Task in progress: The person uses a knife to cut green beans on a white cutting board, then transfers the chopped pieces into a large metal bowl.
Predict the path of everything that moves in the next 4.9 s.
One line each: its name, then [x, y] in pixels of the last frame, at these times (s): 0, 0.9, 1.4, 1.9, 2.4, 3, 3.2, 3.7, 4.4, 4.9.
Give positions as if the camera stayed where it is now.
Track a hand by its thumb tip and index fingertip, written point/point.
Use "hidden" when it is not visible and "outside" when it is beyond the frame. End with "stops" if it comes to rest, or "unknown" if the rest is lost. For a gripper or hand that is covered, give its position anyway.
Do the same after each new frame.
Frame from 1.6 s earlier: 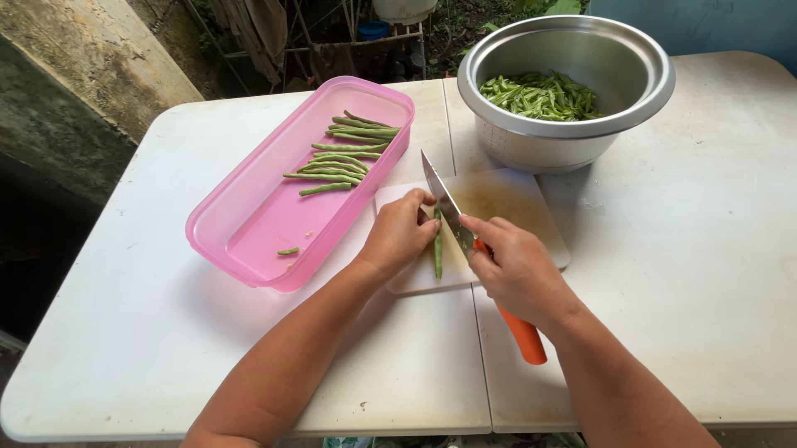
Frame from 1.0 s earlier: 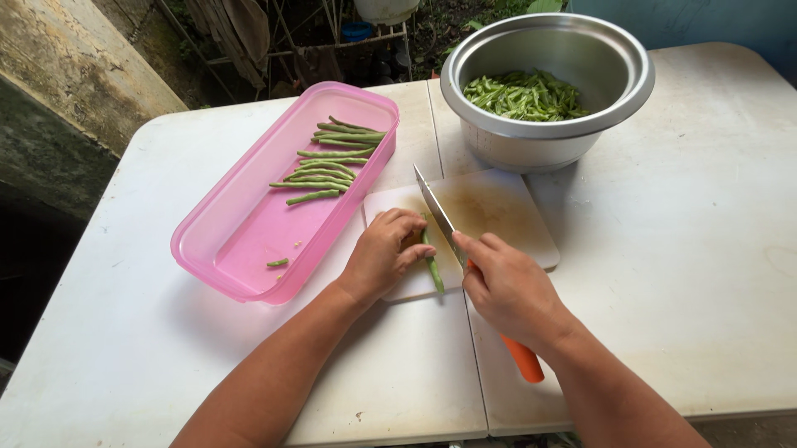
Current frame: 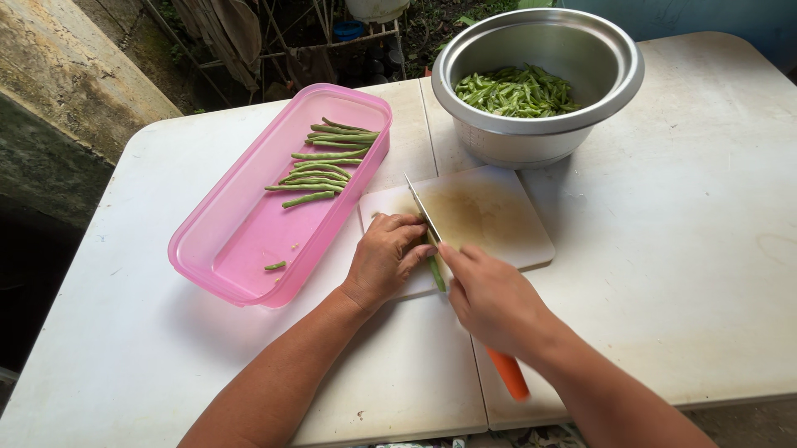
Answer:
knife with orange handle: [436, 235] [442, 245] [422, 217] [442, 235] [432, 238] [442, 239] [443, 248] [424, 227] [427, 225] [444, 250]
left hand: [432, 251]/[424, 230] [431, 250]/[423, 235] [429, 267]/[425, 236] [433, 265]/[424, 239] [434, 268]/[425, 239] [433, 261]/[425, 239] [432, 259]/[425, 235] [431, 261]/[428, 238] [435, 292]/[428, 240] [434, 287]/[424, 235]
right hand: [454, 282]/[443, 245] [467, 298]/[451, 258] [438, 260]/[430, 228] [464, 284]/[449, 245] [452, 287]/[441, 250] [465, 286]/[449, 250] [468, 297]/[453, 258] [444, 268]/[433, 236] [448, 270]/[437, 233] [470, 302]/[454, 262]

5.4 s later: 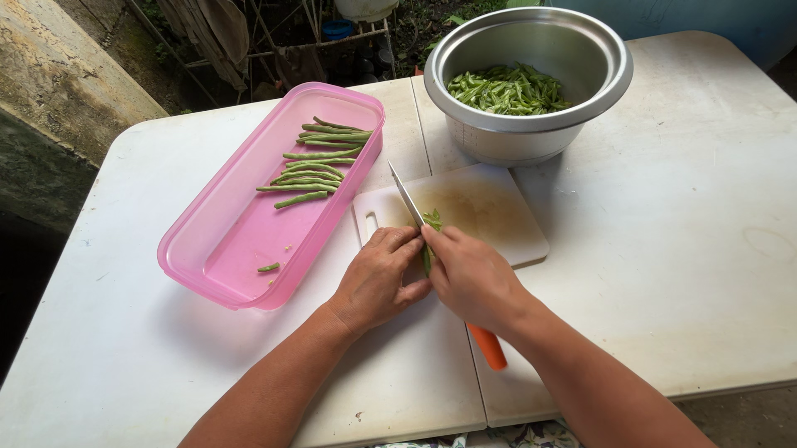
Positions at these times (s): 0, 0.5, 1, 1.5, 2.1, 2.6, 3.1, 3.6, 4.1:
knife with orange handle: [418, 219] [438, 250] [432, 249] [413, 223] [421, 230] [439, 261] [416, 228] [430, 250] [438, 259]
left hand: [430, 280]/[422, 233] [429, 276]/[418, 239] [427, 277]/[418, 239] [419, 271]/[417, 238] [424, 278]/[418, 247] stops
right hand: [436, 259]/[428, 228] [461, 297]/[448, 260] [459, 300]/[441, 258] [431, 267]/[421, 233] [441, 269]/[429, 236] [466, 311]/[450, 271] [429, 273]/[423, 238] [452, 295]/[437, 259] [467, 309]/[447, 267]

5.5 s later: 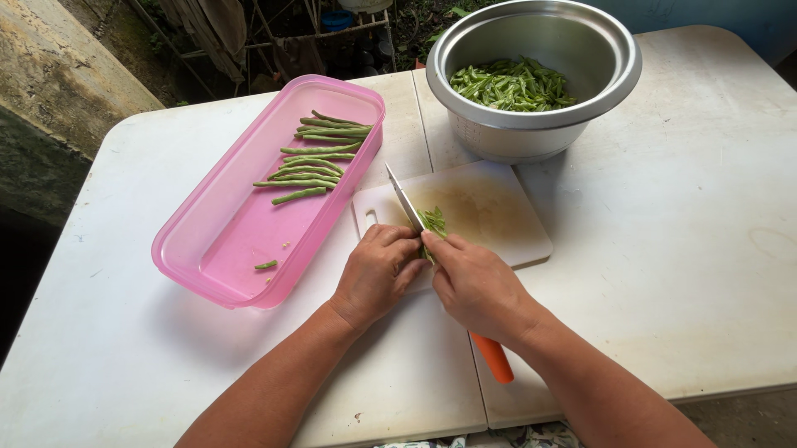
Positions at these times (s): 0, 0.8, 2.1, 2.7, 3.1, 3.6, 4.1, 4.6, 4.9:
knife with orange handle: [417, 224] [439, 257] [449, 266] [420, 238] [438, 262] [441, 271] [412, 233] [438, 258] [425, 263]
left hand: [423, 266]/[420, 244] [419, 258]/[421, 242] [419, 257]/[415, 245] [418, 258]/[417, 248] [419, 255]/[414, 250] [417, 254]/[414, 249] [414, 255]/[412, 250] [413, 248]/[411, 239] [397, 238]/[398, 226]
right hand: [438, 267]/[427, 234] [465, 308]/[448, 268] [482, 311]/[454, 269] [444, 282]/[430, 243] [468, 310]/[446, 268] [472, 322]/[451, 277] [435, 278]/[420, 241] [470, 302]/[447, 264] [455, 311]/[434, 269]

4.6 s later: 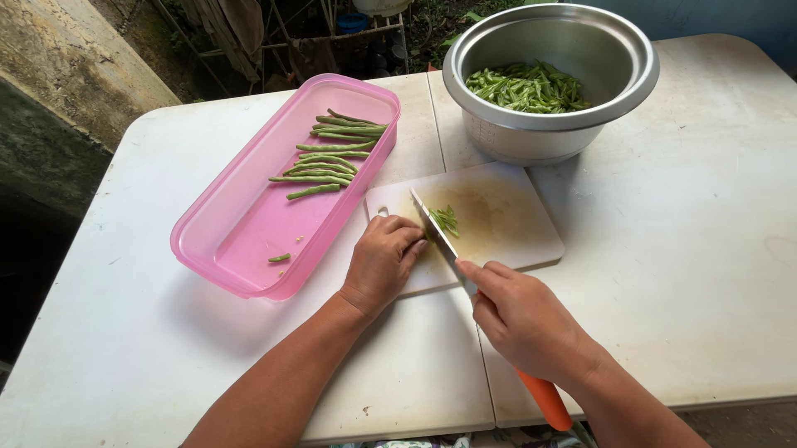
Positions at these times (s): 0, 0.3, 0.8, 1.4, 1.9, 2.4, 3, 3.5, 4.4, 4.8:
knife with orange handle: [450, 254] [436, 258] [347, 266] [345, 259] [426, 263] [445, 258] [441, 261] [434, 256] [466, 245] [505, 243]
short green bean piece: [279, 258] [279, 258] hidden hidden [399, 243] [416, 244] [421, 246] [421, 245] hidden hidden
pile of sliced green beans: [443, 220] [443, 220] [443, 220] [443, 220] [443, 220] [443, 220] [443, 220] [443, 220] [460, 211] [458, 213]
left hand: [423, 245]/[421, 235] [408, 233]/[410, 221] [289, 243]/[289, 236] [265, 258]/[274, 258] [401, 247]/[399, 241] [404, 248]/[403, 240] [420, 250]/[418, 243] [420, 251]/[419, 245] [427, 244]/[421, 240] [449, 237]/[441, 205]
right hand: [480, 299]/[458, 261] [465, 307]/[445, 265] [380, 311]/[357, 264] [376, 298]/[353, 253] [448, 297]/[430, 261] [466, 294]/[451, 261] [468, 307]/[448, 269] [459, 305]/[440, 264] [491, 278]/[472, 244] [524, 274]/[511, 237]

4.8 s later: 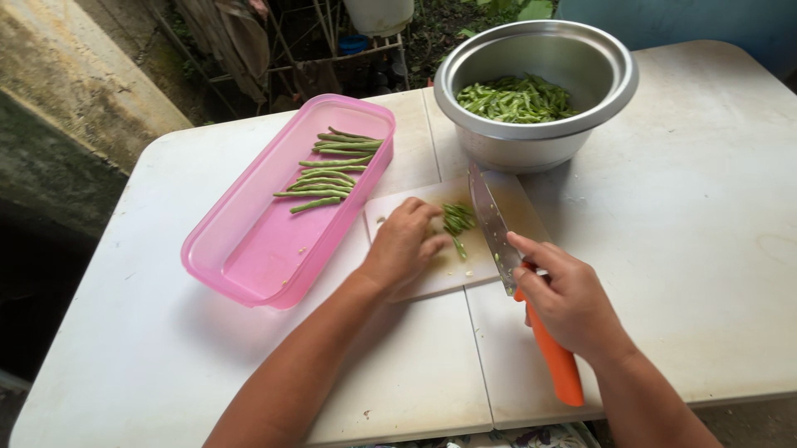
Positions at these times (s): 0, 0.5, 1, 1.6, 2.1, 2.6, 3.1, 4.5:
knife with orange handle: [502, 245] [513, 250] [492, 270] [533, 199] [534, 80] [535, 99] [355, 219] [452, 235]
pile of sliced green beans: [457, 219] [459, 214] [445, 226] [480, 129] [513, 99] hidden hidden hidden
green bean: [315, 204] [315, 204] [315, 204] [315, 204] [315, 204] [315, 204] [315, 204] [416, 240]
left hand: [449, 242]/[440, 211] [468, 254]/[448, 190] [448, 245]/[441, 208] [470, 152]/[470, 111] [495, 66]/[525, 1] [466, 82]/[472, 79] [289, 186]/[301, 183] [415, 232]/[408, 213]
right hand: [521, 274]/[508, 240] [540, 257]/[522, 237] [518, 279]/[493, 256] [572, 200]/[540, 174] [553, 98]/[544, 64] [552, 111]/[544, 74] [370, 224]/[355, 195] [471, 264]/[453, 230]

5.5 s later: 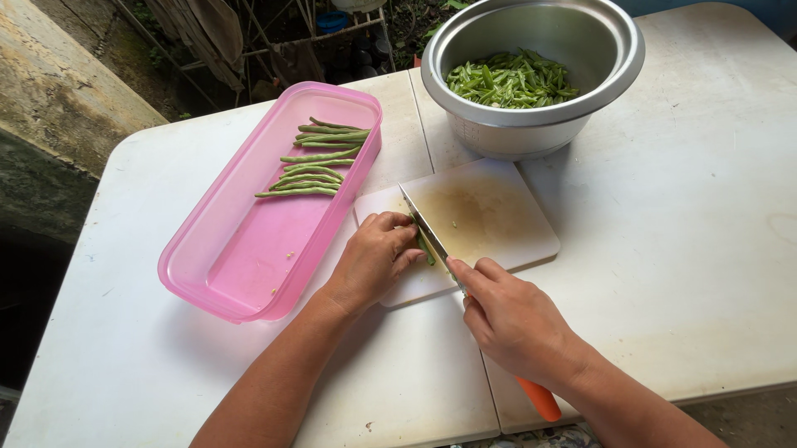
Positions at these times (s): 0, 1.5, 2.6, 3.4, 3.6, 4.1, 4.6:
knife with orange handle: [442, 253] [420, 225] [418, 229] [440, 261] [428, 242] [437, 232] [442, 261]
right hand: [471, 302]/[451, 255] [444, 273]/[430, 238] [441, 277]/[429, 240] [469, 317]/[449, 269] [455, 297]/[439, 256] [461, 270]/[446, 234] [471, 318]/[451, 270]

